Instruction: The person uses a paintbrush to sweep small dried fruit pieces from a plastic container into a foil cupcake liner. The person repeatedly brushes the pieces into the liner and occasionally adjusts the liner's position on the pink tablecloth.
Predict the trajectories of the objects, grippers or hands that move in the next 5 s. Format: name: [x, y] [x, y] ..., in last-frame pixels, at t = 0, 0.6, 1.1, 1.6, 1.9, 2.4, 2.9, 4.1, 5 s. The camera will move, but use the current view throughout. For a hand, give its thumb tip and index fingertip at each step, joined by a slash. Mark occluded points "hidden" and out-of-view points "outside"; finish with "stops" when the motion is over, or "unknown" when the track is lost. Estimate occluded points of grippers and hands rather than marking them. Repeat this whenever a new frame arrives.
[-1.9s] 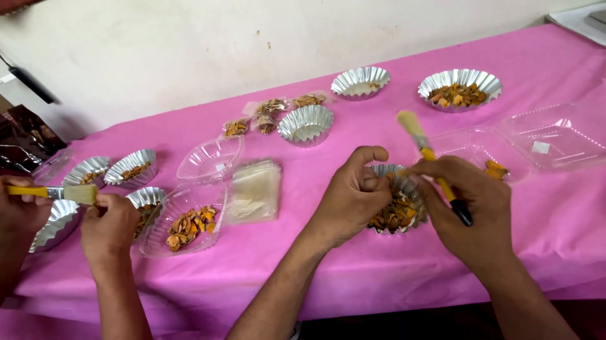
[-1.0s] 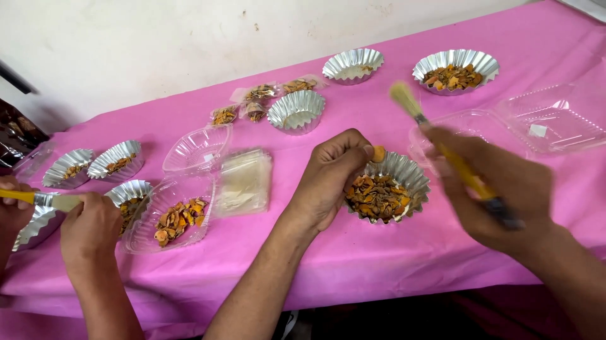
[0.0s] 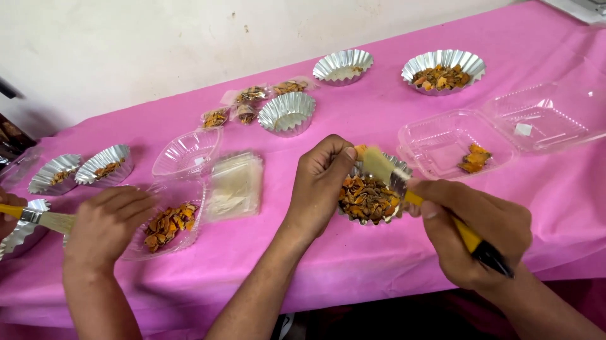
yellow-handled paintbrush: [436, 210] [393, 149] [497, 122] [382, 173] [387, 168] [386, 170] [455, 196] [427, 190] [407, 145]
round orange dried slice: [360, 151] [360, 166] hidden hidden hidden hidden hidden hidden hidden
curved orange dried slice: hidden hidden [347, 166] [355, 170] [360, 165] [360, 167] [354, 165] [347, 163] [354, 164]
left hand: [354, 149]/[355, 167] [353, 169]/[356, 175] [343, 166]/[356, 157] [350, 168]/[364, 160] [347, 164]/[369, 155] [349, 165]/[365, 157] [347, 162]/[359, 161] [340, 155]/[347, 169] [346, 157]/[353, 172]
right hand: [432, 200]/[417, 188] [367, 163]/[370, 170] [477, 128]/[469, 122] [359, 185]/[354, 178] [368, 179]/[361, 172] [362, 183]/[361, 174] [444, 183]/[427, 180] [411, 188]/[397, 187] [388, 147]/[381, 132]

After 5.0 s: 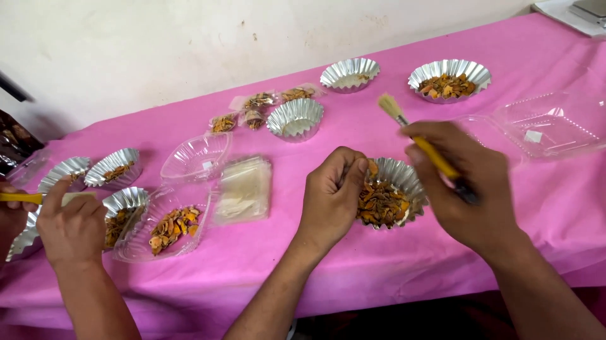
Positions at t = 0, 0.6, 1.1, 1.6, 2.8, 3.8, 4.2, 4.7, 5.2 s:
yellow-handled paintbrush: [428, 149] [430, 211] [422, 204] [418, 163] [485, 150] [487, 171] [468, 176] [466, 199] [443, 196]
curved orange dried slice: [372, 168] [358, 157] [371, 161] [385, 165] hidden hidden hidden hidden hidden
long orange dried slice: hidden hidden hidden hidden [376, 172] [375, 164] [372, 159] [367, 159] [361, 154]
left hand: [364, 161]/[371, 176] [346, 153]/[358, 169] [353, 152]/[361, 167] [378, 165]/[391, 169] [366, 182]/[364, 187] [371, 159]/[372, 177] [368, 155]/[363, 178] [358, 161]/[356, 180] [358, 161]/[361, 177]
right hand: [408, 151]/[402, 136] [416, 210]/[408, 200] [413, 206]/[400, 190] [390, 173]/[387, 173] [460, 160]/[452, 150] [464, 160]/[463, 142] [449, 176]/[450, 158] [445, 194]/[441, 189] [427, 195]/[417, 189]

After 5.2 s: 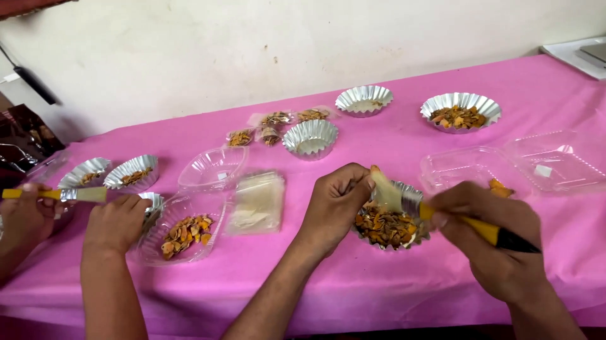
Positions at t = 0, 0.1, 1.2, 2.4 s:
yellow-handled paintbrush: [453, 217] [466, 224] [427, 198] [457, 219]
long orange dried slice: [376, 173] [378, 179] [389, 187] [368, 179]
left hand: [372, 179]/[374, 195] [372, 179]/[379, 192] [378, 188]/[392, 185] [358, 175]/[354, 197]
right hand: [437, 215]/[428, 208] [447, 222]/[439, 219] [397, 190]/[390, 192] [440, 211]/[431, 209]

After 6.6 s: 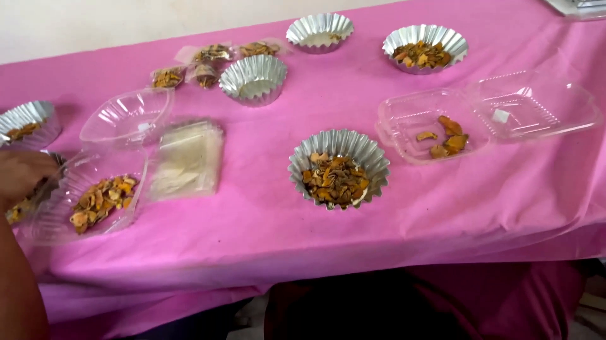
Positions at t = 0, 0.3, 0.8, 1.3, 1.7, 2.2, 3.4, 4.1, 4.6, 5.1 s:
yellow-handled paintbrush: hidden hidden hidden hidden [366, 167] [411, 154] [409, 166] [427, 155] [417, 181] [406, 121]
small pale orange dried slice: hidden hidden hidden hidden hidden hidden hidden [335, 122] [332, 122] [351, 122]
left hand: [56, 187]/[51, 187] [56, 176]/[57, 178] [27, 164]/[45, 162] [166, 161]/[166, 162] [303, 175]/[304, 148] [299, 147]/[297, 166] [302, 156]/[312, 159] [334, 127]/[329, 130] [324, 134]/[327, 131] [332, 145]/[342, 134]

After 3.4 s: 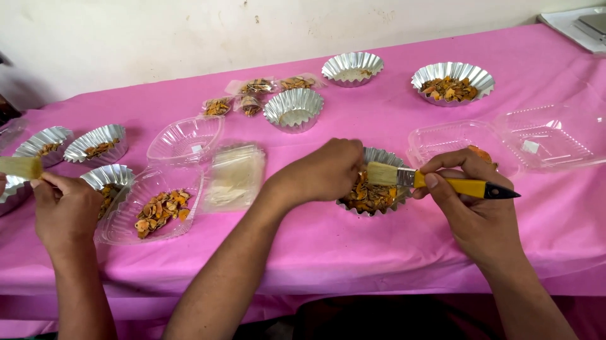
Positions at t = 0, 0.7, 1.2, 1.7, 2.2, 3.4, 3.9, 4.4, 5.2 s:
yellow-handled paintbrush: [440, 182] [458, 170] [449, 194] [438, 142] [429, 144] [442, 166] [409, 141] [522, 122] [429, 171]
small pale orange dried slice: hidden [373, 143] [371, 143] [387, 143] [388, 143] [362, 134] [378, 146] [477, 137] hidden
left hand: [341, 172]/[349, 175] [372, 147]/[368, 149] [362, 153]/[366, 150] [369, 162]/[379, 153] [370, 142]/[371, 139] [352, 139]/[346, 146] [374, 149]/[372, 159] [372, 193]/[364, 201] [362, 153]/[358, 155]
right hand: [429, 174]/[422, 178] [444, 170]/[440, 164] [434, 180]/[427, 174] [421, 141]/[408, 140] [393, 146]/[395, 147] [422, 165]/[417, 152] [386, 148]/[390, 155] [486, 137]/[493, 138] [424, 165]/[411, 152]

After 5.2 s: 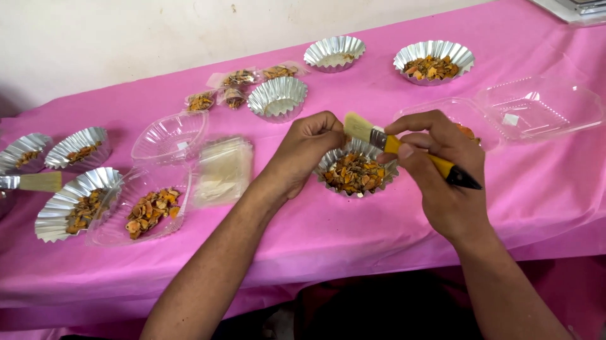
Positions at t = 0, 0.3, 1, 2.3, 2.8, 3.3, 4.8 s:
yellow-handled paintbrush: [410, 151] [407, 162] [424, 168] [401, 129] [429, 133] [421, 159] [419, 165]
small brown dried slice: hidden [343, 126] [353, 127] [368, 133] [359, 127] [352, 119] hidden
left hand: [345, 138]/[341, 141] [347, 129]/[344, 137] [349, 130]/[349, 137] [363, 142]/[367, 123] [353, 131]/[345, 143] [348, 122]/[343, 137] [348, 123]/[343, 138]
right hand: [404, 145]/[391, 133] [404, 156]/[398, 155] [416, 159]/[400, 152] [374, 132]/[372, 136] [410, 126]/[406, 125] [407, 148]/[403, 140] [411, 148]/[409, 146]

